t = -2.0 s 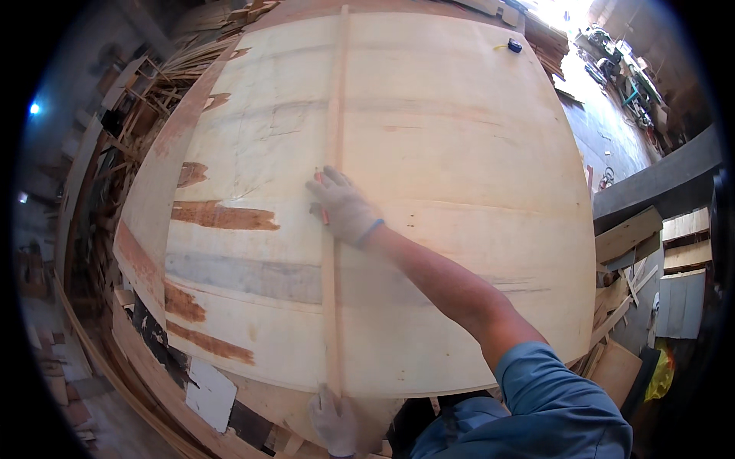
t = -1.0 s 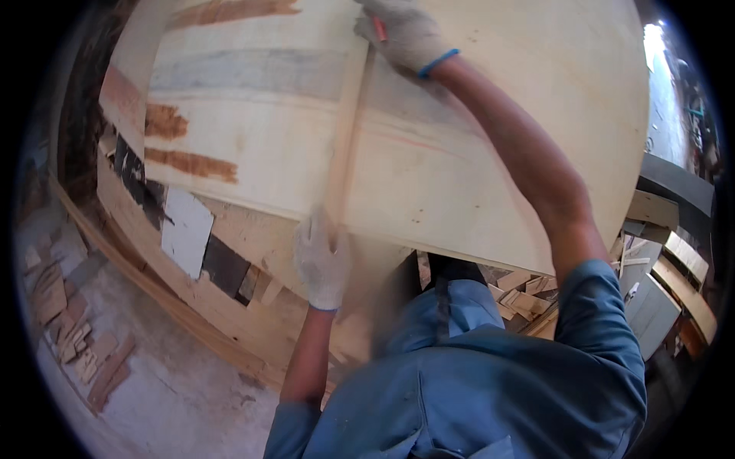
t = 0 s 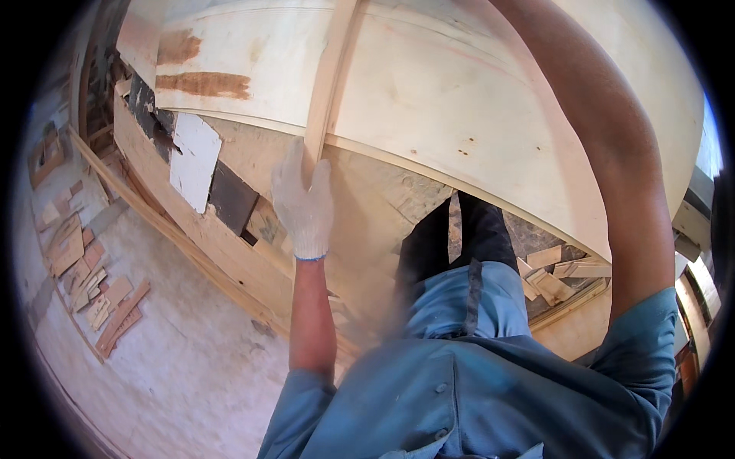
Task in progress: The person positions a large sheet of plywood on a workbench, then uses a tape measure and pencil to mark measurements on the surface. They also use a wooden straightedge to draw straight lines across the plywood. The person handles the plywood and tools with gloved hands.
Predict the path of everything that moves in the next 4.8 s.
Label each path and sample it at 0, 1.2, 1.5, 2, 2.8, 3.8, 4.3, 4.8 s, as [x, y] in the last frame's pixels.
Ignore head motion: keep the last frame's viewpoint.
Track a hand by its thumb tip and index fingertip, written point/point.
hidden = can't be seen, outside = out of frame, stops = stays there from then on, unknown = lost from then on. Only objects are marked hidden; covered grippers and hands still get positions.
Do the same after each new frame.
long wooden straightedge strip: [336, 46] [340, 50] [341, 45] [352, 25] outside stops
left hand: [325, 163]/[298, 141] [326, 162]/[303, 137] [329, 162]/[304, 138] [332, 148]/[308, 125] [324, 158]/[313, 151] [332, 162]/[314, 155] [331, 166]/[312, 157] [330, 166]/[308, 154]

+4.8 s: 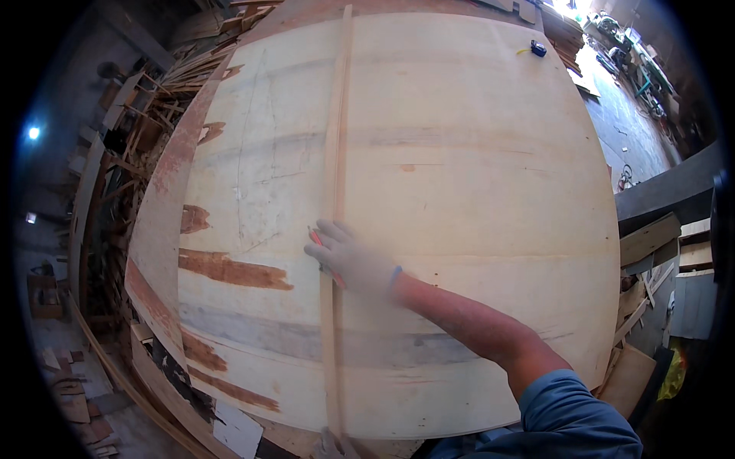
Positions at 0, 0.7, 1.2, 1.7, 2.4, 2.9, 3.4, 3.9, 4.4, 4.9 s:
long wooden straightedge strip: [331, 216] [332, 275] [327, 345] [328, 285] [328, 251] [329, 274] [330, 291] [333, 338] [335, 350] [323, 309]
red pencil: [318, 241] [337, 261] [336, 262] [336, 262] hidden hidden [362, 263] [369, 339] outside [510, 438]
left hand: [344, 435]/[326, 428] [342, 436]/[323, 426] [340, 429]/[322, 419] [324, 355]/[317, 336] [330, 318]/[329, 295] [331, 314]/[330, 294] [332, 303]/[331, 286] [340, 296]/[332, 278] [341, 290]/[331, 274] [327, 287]/[321, 270]
right hand: [327, 268]/[318, 251] [318, 248]/[316, 240] [310, 245]/[301, 228] [324, 255]/[312, 236] [354, 101]/[354, 113] [339, 141]/[338, 137] [341, 260]/[340, 265] [344, 336]/[345, 340] outside [491, 437]/[482, 433]

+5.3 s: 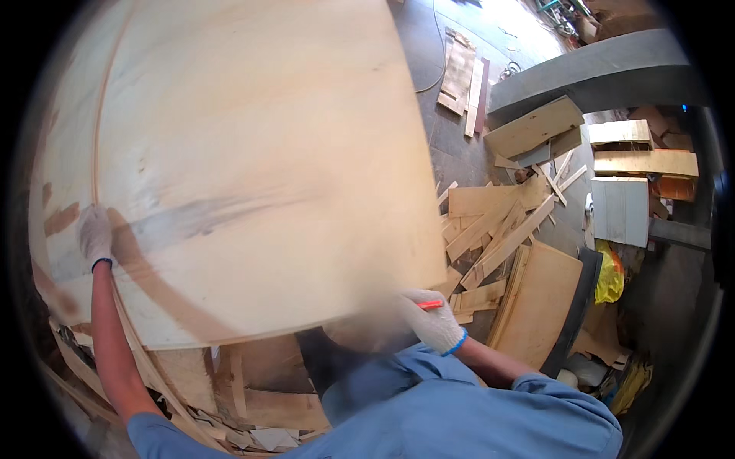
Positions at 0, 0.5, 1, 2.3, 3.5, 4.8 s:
long wooden straightedge strip: [95, 212] [94, 200] [92, 176] [97, 114] [114, 43] [96, 124]
red pencil: [427, 304] [483, 152] [408, 22] [119, 51] hidden [98, 129]
left hand: [96, 211]/[93, 212] [100, 208]/[98, 224] [101, 196]/[89, 208] [100, 200]/[97, 212] [112, 74]/[104, 77] [116, 48]/[116, 58]
right hand: [396, 303]/[386, 301] [478, 145]/[463, 153] [394, 20]/[382, 27] [117, 55]/[109, 57] outside [96, 124]/[99, 134]

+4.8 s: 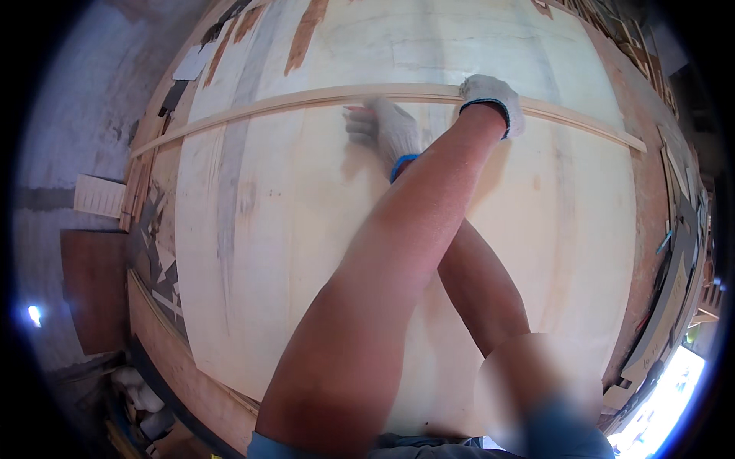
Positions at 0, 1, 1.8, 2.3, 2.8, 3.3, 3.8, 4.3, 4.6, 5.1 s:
long wooden straightedge strip: [385, 92] [415, 97] [365, 96] [354, 100] [442, 93] [447, 266] [467, 363] [475, 360] [490, 270] [469, 113]
red pencil: [358, 109] hidden [402, 134] [474, 191] [536, 253] [621, 310] [585, 411] [606, 373] [632, 283] [592, 119]
left hand: [499, 113]/[490, 110] [504, 105]/[485, 103] [503, 101]/[492, 97] [497, 108]/[490, 104] [475, 91]/[467, 86] [450, 276]/[448, 269] [496, 395]/[498, 384] [465, 361]/[475, 343] [412, 267]/[427, 242] [400, 114]/[401, 97]
right hand: [365, 105]/[352, 111] [458, 107]/[458, 102] [421, 132]/[411, 131] [342, 104]/[333, 107] [543, 249]/[532, 240] [615, 315]/[621, 302] [588, 404]/[590, 397] [607, 366]/[607, 362] [631, 273]/[630, 270] [585, 121]/[585, 110]

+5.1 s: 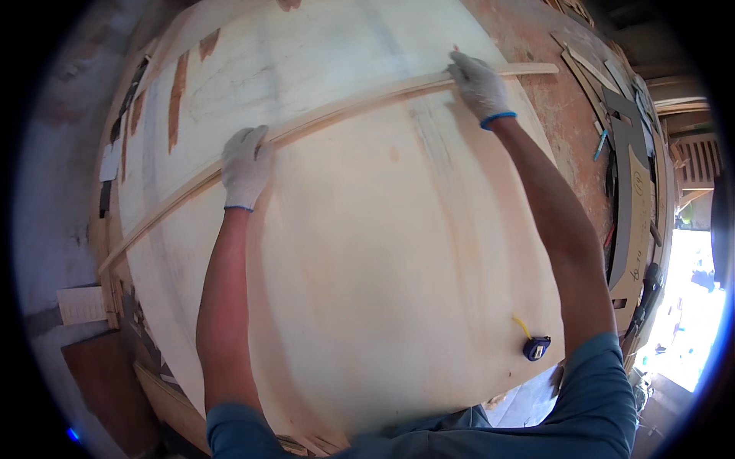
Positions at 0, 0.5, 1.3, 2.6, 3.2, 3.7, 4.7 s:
long wooden straightedge strip: [322, 116] [329, 94] [336, 93] [317, 100] [305, 106] [334, 98] [589, 328]
red pencil: [462, 62] [434, 39] [438, 41] [443, 46] [313, 103] [491, 74] [634, 336]
left hand: [265, 144]/[262, 128] [257, 125]/[254, 111] [259, 126]/[255, 115] [264, 124]/[258, 115] [266, 126]/[260, 114] [262, 128]/[257, 116] [368, 352]/[373, 334]
right hand: [452, 67]/[452, 57] [426, 56]/[427, 47] [434, 63]/[431, 59] [436, 48]/[435, 41] [305, 96]/[307, 106] [496, 64]/[492, 71] [619, 345]/[619, 349]

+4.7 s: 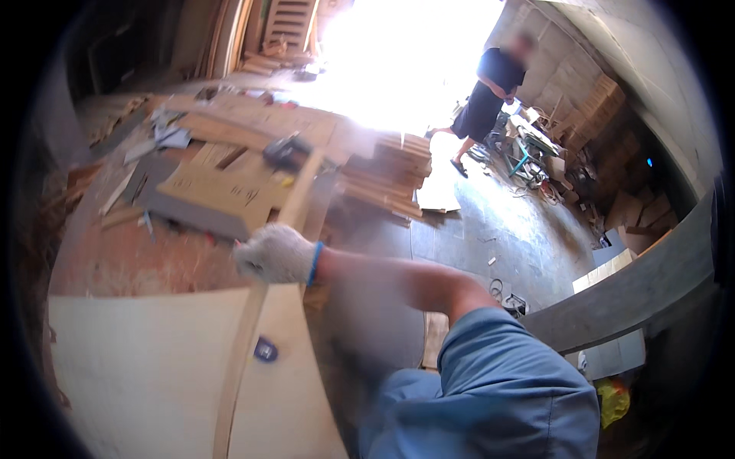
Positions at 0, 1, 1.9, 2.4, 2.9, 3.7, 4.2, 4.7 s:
long wooden straightedge strip: [262, 281] [381, 156] [304, 123] [358, 138] stops
red pencil: [241, 243] hidden hidden [280, 165] [296, 168] hidden hidden hidden
white cigarette: hidden [446, 113] [446, 113] [446, 113] [446, 113] [473, 169] [477, 168] [456, 195]
left hand: outside [258, 384]/[244, 378] [262, 397]/[247, 393] [267, 400]/[250, 397] [258, 393]/[244, 390] [265, 399]/[252, 396] [263, 384]/[254, 383] [341, 336]/[338, 330]
right hand: [247, 267]/[255, 263] [456, 198]/[452, 208] [371, 159]/[372, 160] [290, 186]/[293, 178] [306, 190]/[306, 180] [462, 186]/[448, 181] [458, 185]/[442, 185] [440, 237]/[422, 235]

